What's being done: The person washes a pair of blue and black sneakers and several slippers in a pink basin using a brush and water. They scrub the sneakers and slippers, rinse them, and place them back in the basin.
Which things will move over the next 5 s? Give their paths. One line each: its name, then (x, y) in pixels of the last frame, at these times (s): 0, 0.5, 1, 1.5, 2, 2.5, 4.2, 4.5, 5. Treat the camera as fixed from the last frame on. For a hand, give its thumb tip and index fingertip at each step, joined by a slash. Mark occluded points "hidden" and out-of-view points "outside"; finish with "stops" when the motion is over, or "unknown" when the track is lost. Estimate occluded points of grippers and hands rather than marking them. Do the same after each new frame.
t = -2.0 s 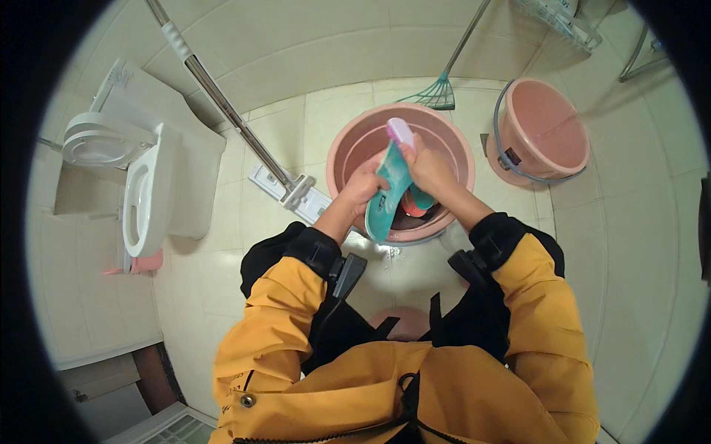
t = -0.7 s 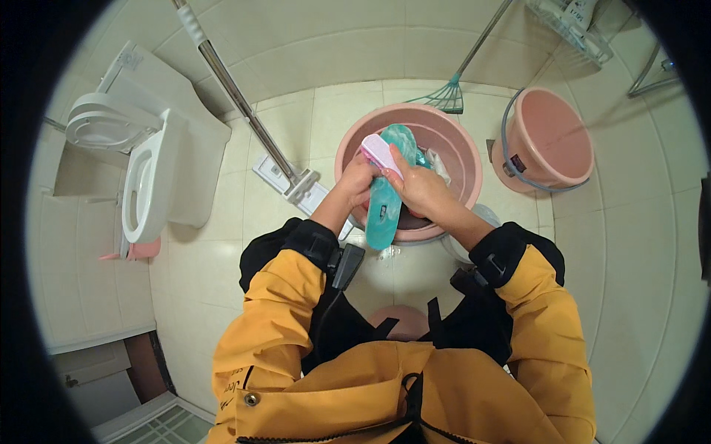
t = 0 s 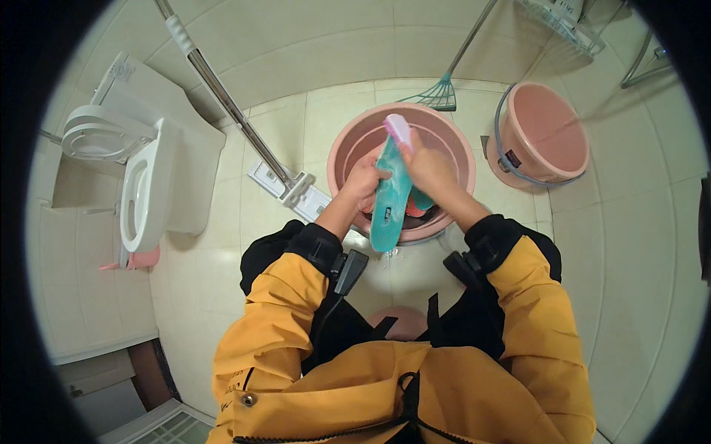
teal and white insole: (392, 191) (396, 186) (393, 183) (400, 180) (394, 172) (400, 180) (398, 163) (385, 152) (391, 167)
pink scrub brush: (405, 142) (412, 141) (403, 142) (441, 137) (405, 130) (410, 132) (413, 122) (405, 120) (392, 136)
left hand: (392, 172)/(401, 146) (393, 171)/(401, 140) (393, 172)/(399, 139) (401, 174)/(408, 144) (387, 148)/(386, 123) (396, 158)/(401, 129) (379, 134)/(386, 129) (370, 132)/(378, 125) (387, 154)/(391, 137)
right hand: (400, 146)/(416, 129) (406, 148)/(422, 131) (401, 148)/(415, 130) (429, 123)/(432, 108) (402, 137)/(415, 115) (405, 138)/(419, 129) (405, 137)/(412, 108) (394, 131)/(408, 100) (391, 143)/(400, 124)

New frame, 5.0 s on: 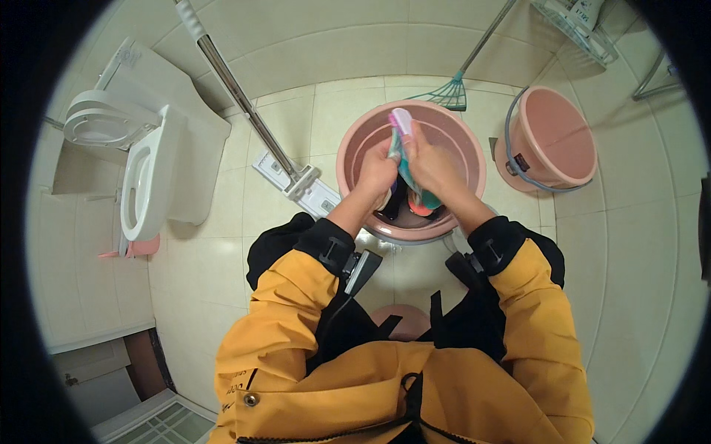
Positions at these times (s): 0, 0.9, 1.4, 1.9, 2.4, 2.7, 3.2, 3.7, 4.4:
teal and white insole: (402, 164) (397, 155) (407, 141) (402, 153) (399, 151) (392, 163) (401, 167) (386, 170) (409, 171)
pink scrub brush: (405, 133) (402, 133) (442, 138) (438, 142) (438, 147) (400, 137) (413, 132) (393, 155) (424, 130)
left hand: (399, 151)/(404, 134) (402, 148)/(409, 135) (392, 136)/(399, 124) (387, 124)/(389, 118) (392, 128)/(411, 125) (378, 124)/(400, 125) (378, 133)/(399, 133) (378, 134)/(399, 133) (383, 136)/(405, 137)
right hand: (404, 141)/(414, 121) (407, 139)/(417, 122) (434, 121)/(445, 107) (413, 147)/(416, 131) (420, 125)/(424, 116) (402, 150)/(407, 124) (406, 145)/(418, 121) (400, 160)/(409, 135) (413, 149)/(427, 122)

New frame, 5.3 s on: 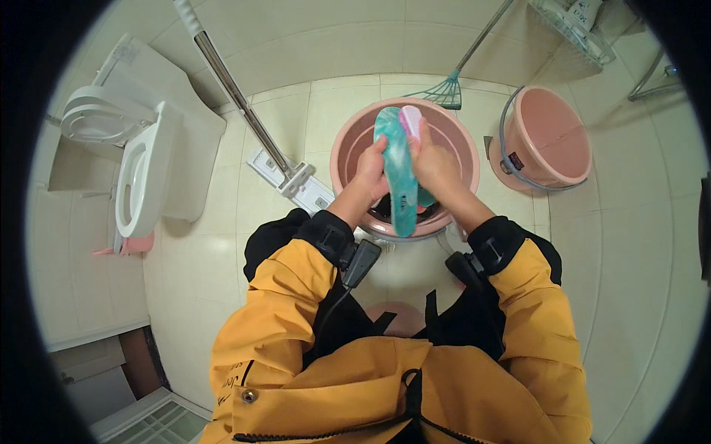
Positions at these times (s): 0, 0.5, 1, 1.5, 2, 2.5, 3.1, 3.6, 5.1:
teal and white insole: (398, 169) (410, 157) (429, 156) (407, 156) (398, 172) (409, 165) (412, 162) (403, 168) (414, 151)
pink scrub brush: (414, 132) (452, 135) (454, 134) (437, 103) (402, 138) (424, 124) (434, 118) (416, 124) (458, 123)
left hand: (379, 133)/(400, 134) (408, 146)/(417, 144) (426, 164)/(428, 142) (408, 163)/(423, 139) (402, 167)/(410, 133) (401, 171)/(413, 131) (400, 177)/(413, 133) (405, 154)/(405, 129) (410, 156)/(413, 131)
right hand: (406, 147)/(420, 124) (434, 116)/(434, 116) (447, 109)/(434, 108) (434, 104)/(440, 88) (405, 151)/(406, 131) (412, 141)/(420, 117) (427, 126)/(438, 108) (414, 138)/(423, 112) (434, 120)/(444, 98)

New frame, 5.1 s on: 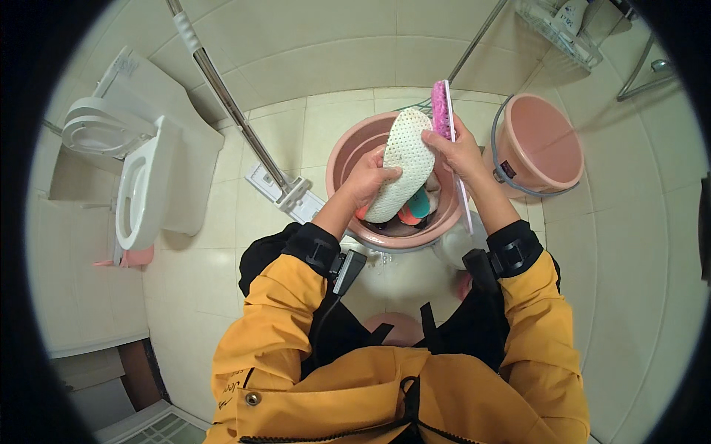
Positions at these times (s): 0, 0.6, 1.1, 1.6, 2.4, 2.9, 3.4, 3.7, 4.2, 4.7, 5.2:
teal and white insole: (407, 164) (391, 186) (390, 188) (390, 188) (398, 181) (398, 182) (399, 177) (395, 185) (393, 182) (393, 187) (390, 187)
pink scrub brush: (449, 135) (387, 150) (389, 152) (388, 154) (412, 135) (411, 135) (419, 134) (401, 143) (402, 144) (399, 147) (391, 154)
left hand: (403, 169)/(406, 145) (395, 163)/(396, 143) (393, 166)/(397, 149) (398, 171)/(403, 152) (397, 163)/(400, 148) (392, 163)/(395, 149) (395, 163)/(402, 141) (393, 162)/(397, 141) (389, 161)/(396, 145) (398, 166)/(407, 147) (393, 166)/(401, 142)
right hand: (425, 134)/(435, 112) (394, 161)/(395, 134) (396, 161)/(397, 135) (400, 156)/(404, 131) (412, 142)/(419, 120) (399, 151)/(403, 128) (416, 143)/(425, 120) (403, 154)/(408, 129) (408, 153)/(415, 132) (403, 157)/(411, 130) (404, 158)/(409, 134)

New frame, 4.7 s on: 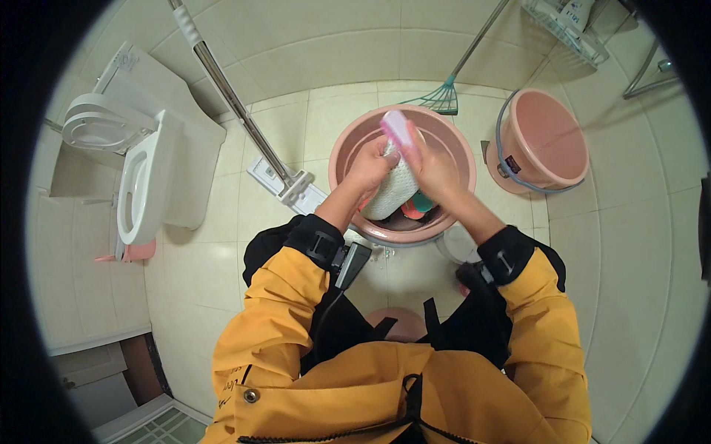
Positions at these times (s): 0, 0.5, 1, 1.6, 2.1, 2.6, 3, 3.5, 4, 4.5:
teal and white insole: (397, 181) (393, 181) (405, 164) (374, 127) (415, 151) (398, 160) (395, 154) (387, 167) (386, 169) (392, 171)
pink scrub brush: (403, 140) (394, 147) (440, 131) (438, 166) (477, 125) (443, 125) (423, 116) (393, 145) (393, 147) (402, 138)
left hand: (402, 159)/(411, 140) (397, 159)/(405, 135) (399, 156)/(405, 128) (349, 117)/(343, 95) (380, 169)/(382, 143) (408, 163)/(411, 149) (393, 136)/(402, 128) (379, 132)/(396, 131) (382, 133)/(397, 132) (377, 136)/(393, 136)
right hand: (407, 150)/(415, 123) (408, 151)/(414, 127) (432, 121)/(444, 104) (420, 166)/(419, 158) (462, 131)/(457, 108) (421, 130)/(431, 104) (420, 124)/(435, 99) (400, 149)/(412, 122) (399, 150)/(413, 126) (397, 151)/(412, 130)

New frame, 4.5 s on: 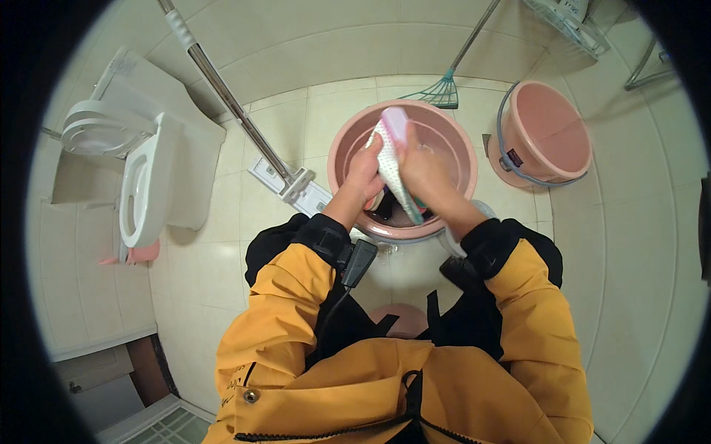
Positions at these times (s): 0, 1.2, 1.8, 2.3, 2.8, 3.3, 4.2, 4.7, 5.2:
teal and white insole: (390, 166) (379, 161) (391, 165) (389, 168) (399, 165) (397, 175) (401, 164) (405, 156) (382, 141)
pink scrub brush: (399, 133) (387, 135) (399, 126) (399, 131) (416, 158) (413, 176) (422, 156) (428, 142) (391, 125)
left hand: (374, 132)/(391, 132) (375, 127)/(384, 115) (380, 130)/(392, 126) (386, 134)/(395, 129) (396, 160)/(388, 157) (395, 182)/(384, 173) (383, 178)/(377, 175) (378, 137)/(381, 132) (372, 137)/(377, 126)
right hand: (395, 147)/(410, 125) (400, 134)/(403, 105) (400, 139)/(408, 114) (405, 140)/(413, 121) (405, 171)/(426, 151) (405, 197)/(424, 176) (414, 188)/(418, 188) (428, 166)/(436, 160) (395, 142)/(401, 121)

